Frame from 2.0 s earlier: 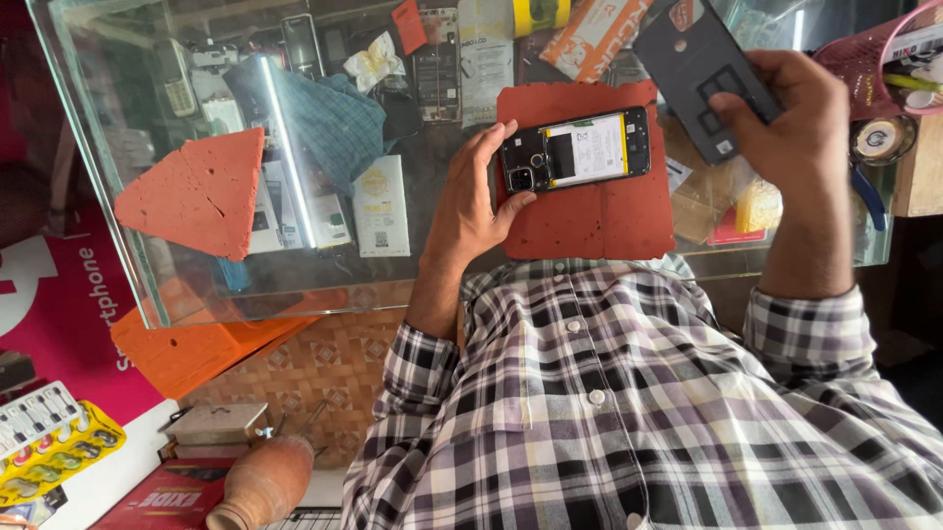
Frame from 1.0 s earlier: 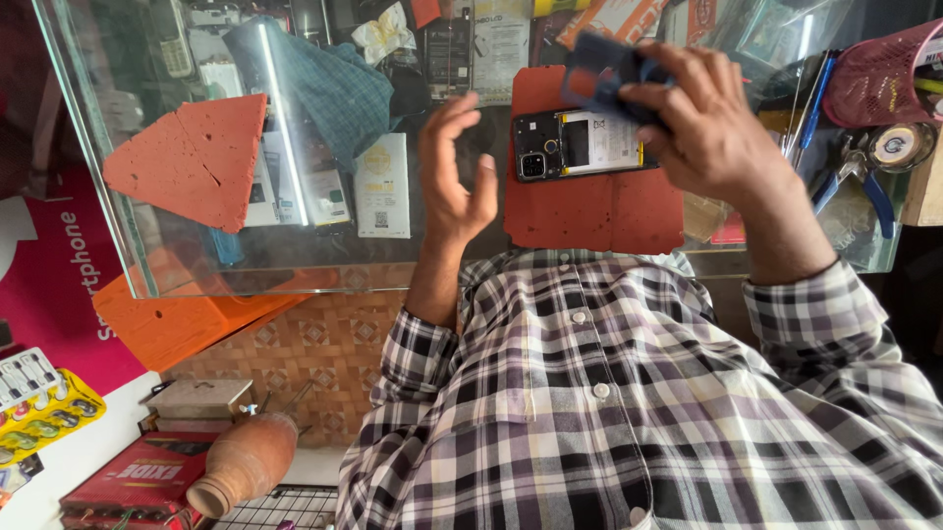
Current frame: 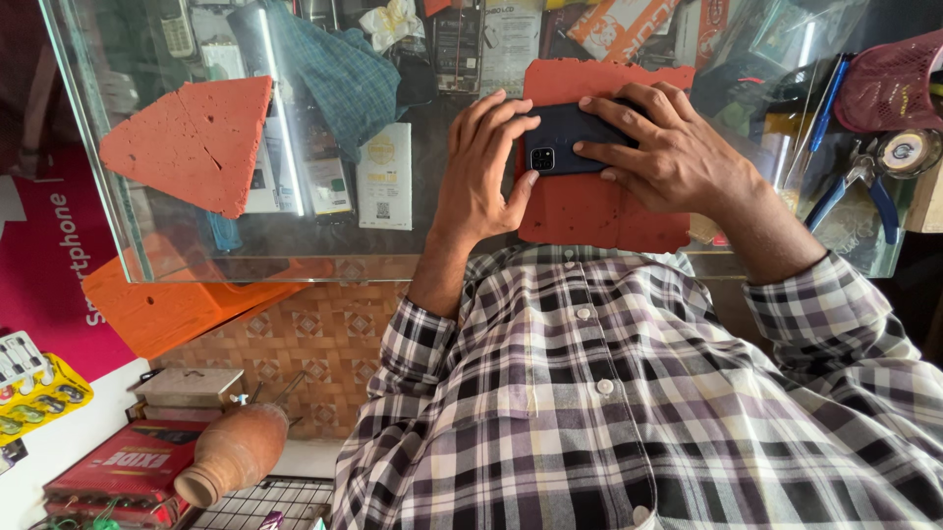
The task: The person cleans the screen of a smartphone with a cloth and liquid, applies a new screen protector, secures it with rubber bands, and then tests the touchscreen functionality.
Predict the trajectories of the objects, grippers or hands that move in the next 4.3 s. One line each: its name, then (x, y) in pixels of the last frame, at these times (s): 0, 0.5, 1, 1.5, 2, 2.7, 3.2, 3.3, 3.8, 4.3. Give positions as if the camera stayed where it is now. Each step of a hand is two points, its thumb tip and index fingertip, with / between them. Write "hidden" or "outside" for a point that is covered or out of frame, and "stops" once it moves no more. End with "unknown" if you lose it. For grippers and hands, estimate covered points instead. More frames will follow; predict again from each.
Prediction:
black smartphone: (597, 137) (595, 137) (595, 136) (620, 135) (621, 163) (608, 179) (610, 175) (606, 170) (621, 157) (582, 144)
left hand: (534, 174)/(532, 122) (548, 184)/(548, 135) (559, 150)/(577, 127) (584, 147)/(611, 110) (609, 181)/(632, 140) (616, 205)/(620, 167) (618, 190)/(623, 168) (618, 181)/(621, 159) (642, 229)/(607, 114) (598, 170)/(586, 77)
right hand: (603, 182)/(581, 154) (607, 200)/(580, 153) (626, 149)/(612, 137) (627, 140)/(633, 122) (647, 161)/(648, 146) (644, 180)/(667, 181) (665, 160)/(664, 168) (706, 143)/(689, 129) (689, 151)/(693, 144) (732, 294)/(731, 304)

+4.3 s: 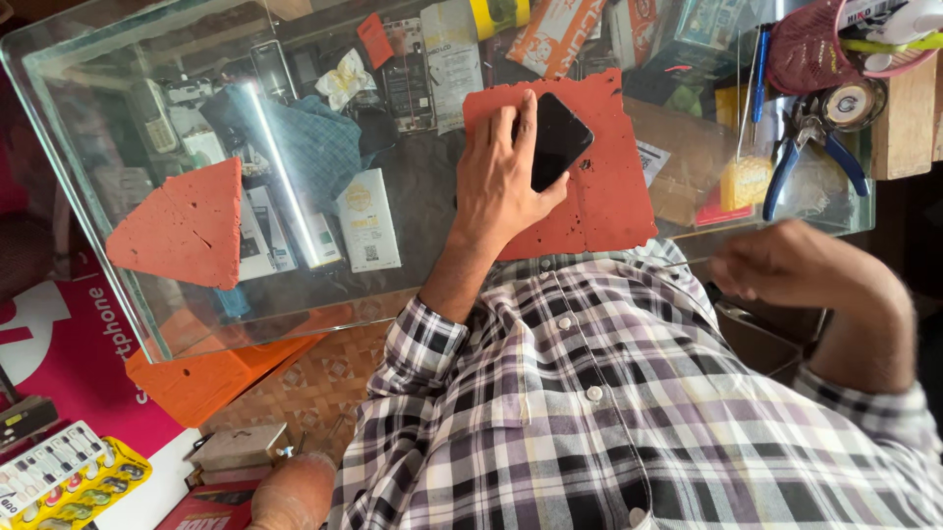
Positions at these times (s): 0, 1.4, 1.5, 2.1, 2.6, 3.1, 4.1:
light green cloth: hidden hidden hidden (738, 143) (820, 289) (656, 167) (496, 118)
left hand: (562, 173)/(527, 90) (583, 166)/(542, 93) (585, 165)/(542, 94) (587, 165)/(546, 90) (619, 186)/(590, 116) (642, 199)/(636, 188) (507, 134)/(505, 108)
right hand: (721, 265)/(723, 274) (707, 109)/(715, 106) (707, 108)/(716, 104) (747, 162)/(752, 144) (812, 252)/(802, 250) (694, 150)/(702, 134) unknown

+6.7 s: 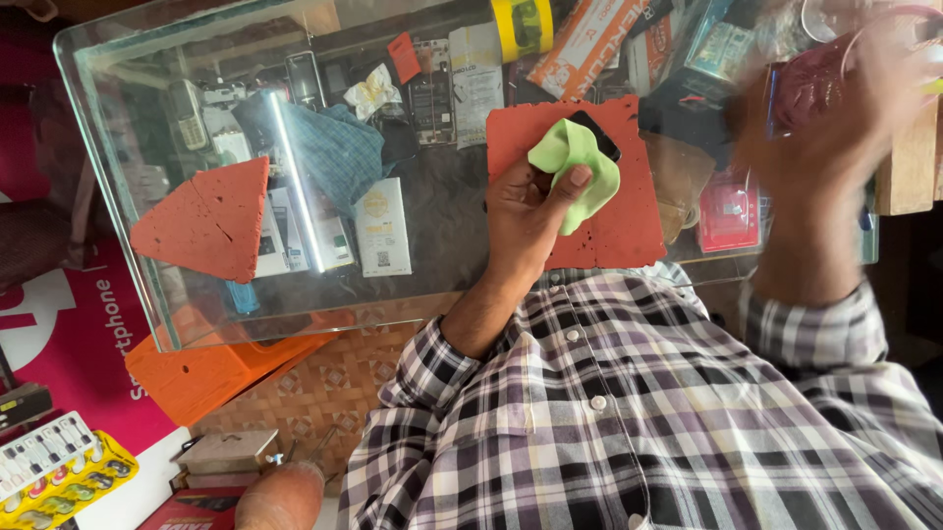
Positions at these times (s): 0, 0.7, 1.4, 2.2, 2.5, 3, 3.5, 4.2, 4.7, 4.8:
black smartphone: (592, 138) (573, 166) (569, 157) stops
light green cloth: (576, 169) (691, 176) (596, 140) (605, 137) (597, 129) (604, 145) (601, 136) (595, 126) (586, 105) (600, 111)
left hand: (578, 173)/(578, 154) (606, 202)/(575, 133) (595, 179)/(583, 114) (601, 175)/(586, 119) stops
right hand: (755, 56)/(784, 15) (691, 142)/(700, 149) (595, 155)/(589, 134) (618, 142)/(604, 113) (608, 142)/(600, 112) (611, 156)/(601, 130) (611, 140)/(599, 115) (609, 130)/(593, 108) (602, 134)/(582, 102) (613, 128)/(594, 105)

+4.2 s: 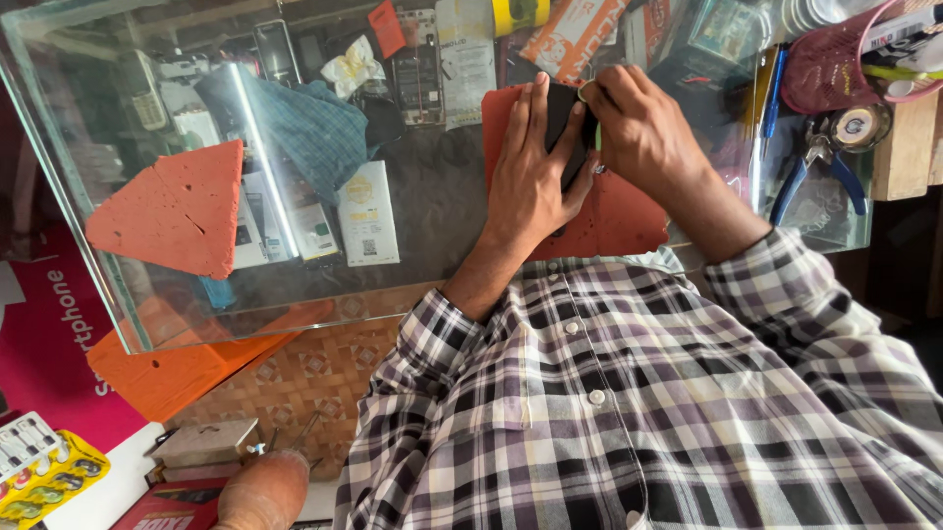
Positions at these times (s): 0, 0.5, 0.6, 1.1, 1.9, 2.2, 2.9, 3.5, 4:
black smartphone: (564, 140) (566, 134) (564, 135) (564, 137) (563, 136) (566, 138) (547, 156) stops
light green cloth: (591, 109) (582, 87) (596, 93) (563, 81) (581, 80) (612, 99) (584, 91) (597, 103) (589, 82)
left hand: (594, 156)/(579, 105) (597, 154)/(582, 100) (597, 161)/(580, 104) (601, 159)/(576, 109) (597, 156)/(579, 102) (597, 160)/(577, 103) (557, 139)/(567, 94) stops
right hand: (606, 113)/(590, 89) (599, 117)/(578, 84) (610, 110)/(591, 86) (581, 108)/(558, 82) (592, 110)/(582, 78) (629, 138)/(610, 99) (589, 131)/(586, 90) (608, 137)/(595, 102) (595, 120)/(585, 80)

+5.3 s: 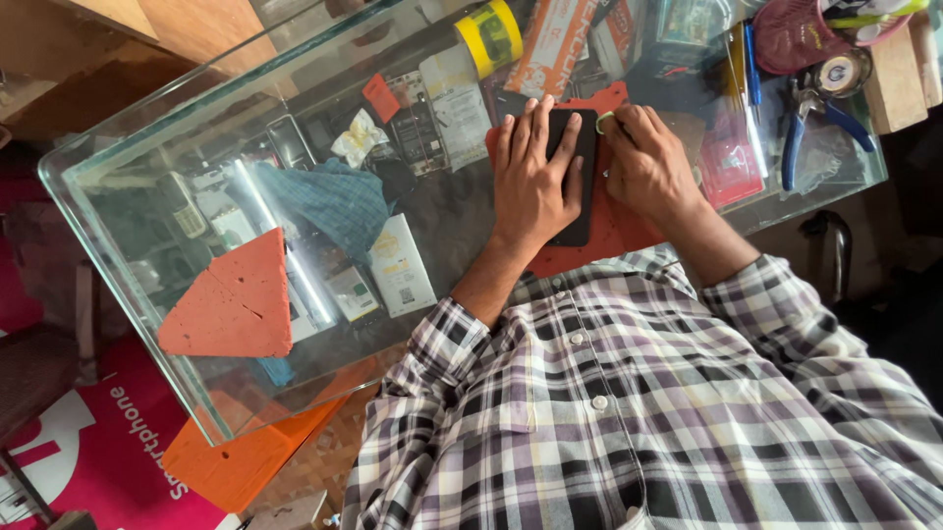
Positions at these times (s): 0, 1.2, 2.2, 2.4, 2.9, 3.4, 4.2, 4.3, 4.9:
light green cloth: (604, 122) (602, 111) (602, 147) (595, 220) (592, 206) (592, 231) (532, 233) (547, 228) (546, 211)
left hand: (577, 156)/(576, 115) (578, 154)/(576, 112) (576, 153)/(575, 109) (575, 154)/(574, 108) (573, 154)/(574, 112) (573, 150)/(580, 111) (527, 154)/(523, 108) stops
right hand: (620, 153)/(603, 118) (613, 140)/(598, 108) (611, 167)/(601, 137) (605, 236)/(594, 212) (605, 220)/(588, 194) (609, 255)/(588, 227) (548, 261)/(531, 235) (559, 256)/(542, 232) (564, 242)/(547, 211)

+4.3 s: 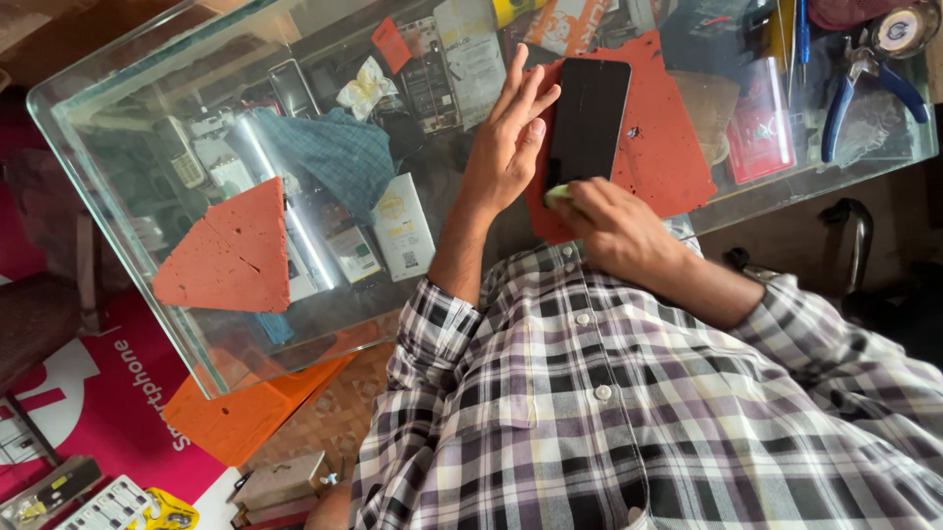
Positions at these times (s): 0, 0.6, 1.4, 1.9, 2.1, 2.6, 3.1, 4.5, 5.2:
light green cloth: (557, 194) (556, 177) (569, 71) (578, 78) (566, 70) (577, 76) (575, 62) (581, 62) (595, 60)
left hand: (538, 114)/(538, 64) (532, 116)/(538, 66) (547, 133)/(497, 73) (621, 209)/(540, 102) (612, 207)/(540, 104) (617, 207)/(538, 100) (619, 208)/(542, 103) (626, 195)/(549, 92) (579, 180)/(550, 90)
right hand: (567, 224)/(551, 198) (573, 210)/(558, 176) (582, 105)/(570, 71) (585, 114)/(573, 79) (572, 102)/(564, 69) (581, 105)/(575, 71) (582, 91)/(575, 58) (583, 92)/(578, 57) (617, 90)/(598, 61)

